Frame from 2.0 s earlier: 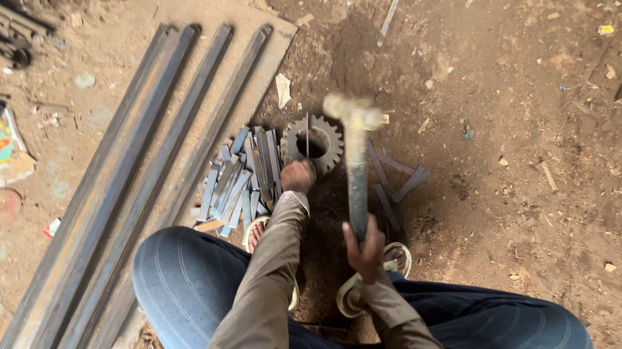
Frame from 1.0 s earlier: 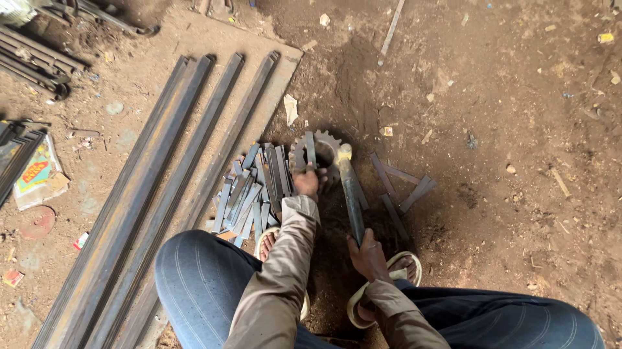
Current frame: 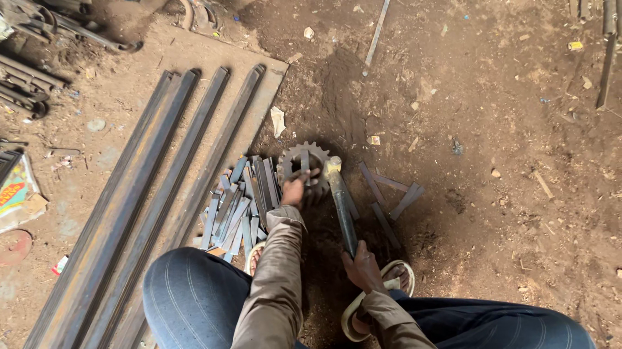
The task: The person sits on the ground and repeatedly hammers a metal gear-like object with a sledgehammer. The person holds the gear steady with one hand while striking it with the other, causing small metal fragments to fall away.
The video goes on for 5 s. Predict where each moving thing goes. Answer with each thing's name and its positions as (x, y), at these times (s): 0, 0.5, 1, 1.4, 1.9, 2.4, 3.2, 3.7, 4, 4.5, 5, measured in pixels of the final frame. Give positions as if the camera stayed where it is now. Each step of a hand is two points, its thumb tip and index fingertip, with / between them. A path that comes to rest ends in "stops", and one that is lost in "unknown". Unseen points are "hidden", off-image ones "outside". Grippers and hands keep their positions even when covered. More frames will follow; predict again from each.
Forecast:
hammer with dark handle: (342, 207) (341, 206) (344, 206) (346, 189) (351, 192) (332, 180) (348, 229) (357, 225) (357, 225) (351, 219) (347, 226)
blue-grey flat metal strip: (304, 166) (310, 164) (312, 166) (315, 165) (314, 170) (313, 171) (358, 187) (393, 199) stops
grey flat metal strip: hidden hidden hidden hidden hidden hidden hidden hidden hidden (282, 178) (301, 175)
left hand: (307, 171)/(311, 170) (308, 166)/(313, 166) (318, 176)/(314, 188) (312, 184)/(310, 197) (316, 190)/(312, 198) (315, 195)/(311, 200) (338, 188)/(330, 189) (291, 215)/(290, 218) (292, 208)/(290, 211) (282, 196)/(284, 201) (303, 195)/(318, 197)
right hand: (343, 253)/(354, 250) (343, 252)/(354, 253) (342, 250)/(352, 250) (346, 239)/(354, 234) (350, 242)/(356, 247) (336, 217)/(349, 211) (351, 251)/(362, 247) (358, 238)/(370, 232) (357, 233)/(371, 226) (351, 220)/(365, 215) (344, 232)/(354, 225)

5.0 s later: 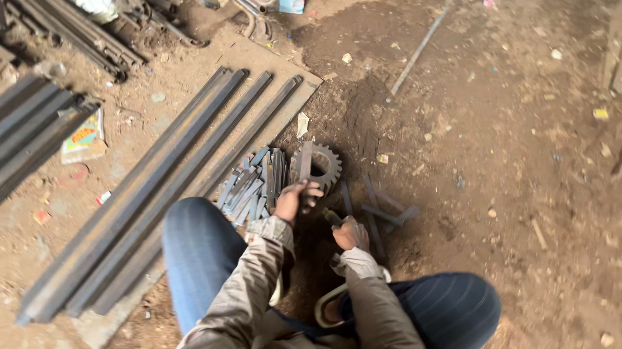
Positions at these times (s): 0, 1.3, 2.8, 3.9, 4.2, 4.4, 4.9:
hammer with dark handle: (337, 222) (327, 250) (351, 218) (340, 175) (353, 191) (349, 198) (349, 202)
grey flat metal strip: (306, 163) (315, 219) (325, 160) (325, 165) (322, 162) (319, 163) (316, 116)
left hand: (303, 180)/(316, 186) (305, 207)/(306, 211) (320, 184)/(315, 182) (319, 185)/(314, 189) (319, 183)/(315, 189) (322, 176)/(315, 177) (298, 133)/(314, 135)
right hand: (334, 226)/(344, 224) (315, 252)/(325, 252) (339, 228)/(342, 237) (332, 186)/(344, 188) (344, 205)/(352, 208) (340, 212)/(348, 215) (340, 217)/(351, 218)

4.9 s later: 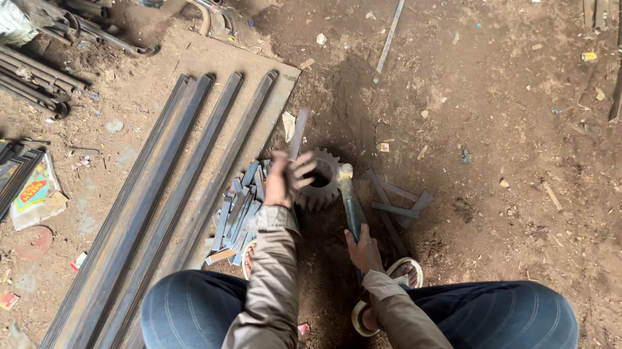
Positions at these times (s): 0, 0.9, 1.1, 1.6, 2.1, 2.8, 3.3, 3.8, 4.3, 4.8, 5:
hammer with dark handle: (352, 213) (345, 221) (346, 240) (338, 223) (338, 207) (346, 210) (347, 211) (341, 205) stops
grey flat metal strip: (298, 134) (281, 128) (282, 127) (278, 120) (292, 195) (304, 215) (305, 213) (298, 182) (305, 166) (310, 169) (313, 161)
left hand: (284, 157)/(300, 154) (282, 136)/(270, 138) (288, 135)/(272, 133) (281, 126)/(276, 127) (282, 199)/(272, 194) (294, 206)/(292, 201) (292, 214)/(288, 213) (293, 192)/(281, 195) (301, 164)/(314, 173) (311, 155)/(320, 168) (318, 170)/(314, 175)
right hand: (346, 232)/(357, 229) (336, 245)/(344, 243) (338, 266)/(348, 265) (329, 247)/(336, 246) (333, 226)/(342, 227) (339, 227)/(347, 231) (340, 232)/(347, 232) (334, 222)/(341, 227) stops

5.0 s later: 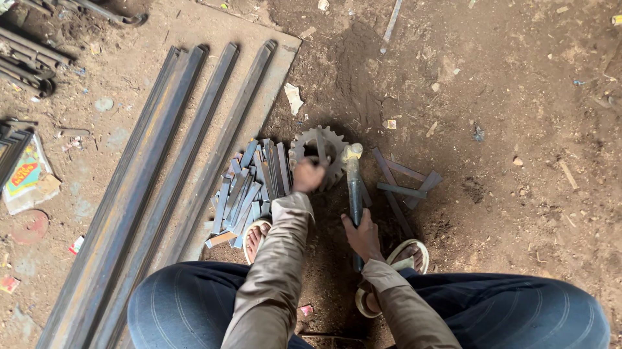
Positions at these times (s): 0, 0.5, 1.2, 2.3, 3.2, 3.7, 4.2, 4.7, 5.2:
hammer with dark handle: (355, 196) (379, 173) (369, 151) (359, 198) (350, 184) (354, 190) (358, 194) (364, 163) (362, 185)
left hand: (326, 159)/(322, 163) (319, 172)/(315, 175) (320, 179)/(316, 183) (320, 149)/(334, 161) (328, 179)/(322, 180) (319, 151)/(323, 165) (322, 159)/(326, 168) (322, 179)/(319, 181) (319, 169)/(312, 171)
right hand: (344, 215)/(354, 219) (358, 206)/(364, 195) (354, 179)/(361, 177) (357, 221)/(362, 227) (351, 223)/(359, 227) (354, 230)/(363, 233) (355, 231)/(360, 240) (357, 212)/(357, 210) (359, 225)/(367, 228)

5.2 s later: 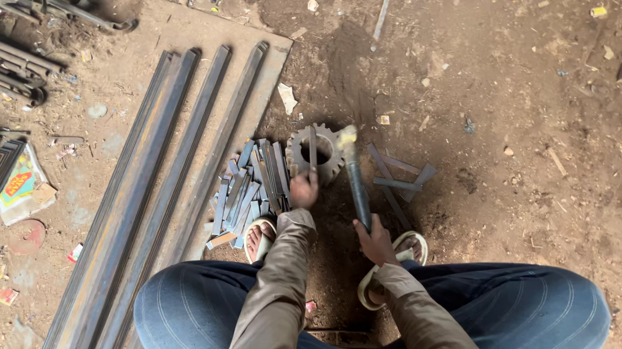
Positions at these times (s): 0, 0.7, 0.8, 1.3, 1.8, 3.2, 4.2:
hammer with dark handle: (356, 182) (350, 184) (349, 186) (345, 188) (342, 190) (338, 148) (371, 226)
grey flat metal strip: (313, 151) (387, 180) stops
brownish flat metal strip: hidden (283, 165) (283, 165) (283, 165) (291, 149) (300, 167) (301, 161)
left hand: (313, 170)/(307, 172) (294, 186)/(281, 194) (291, 193)/(285, 197) (280, 179)/(280, 185) (285, 168)/(283, 172) (299, 181)/(304, 199) (287, 174)/(280, 182)
right hand: (355, 221)/(362, 224) (348, 222)/(355, 229) (347, 225)/(353, 231) (343, 226)/(350, 232) (340, 228)/(347, 234) (328, 206)/(336, 199) (355, 264)/(368, 264)

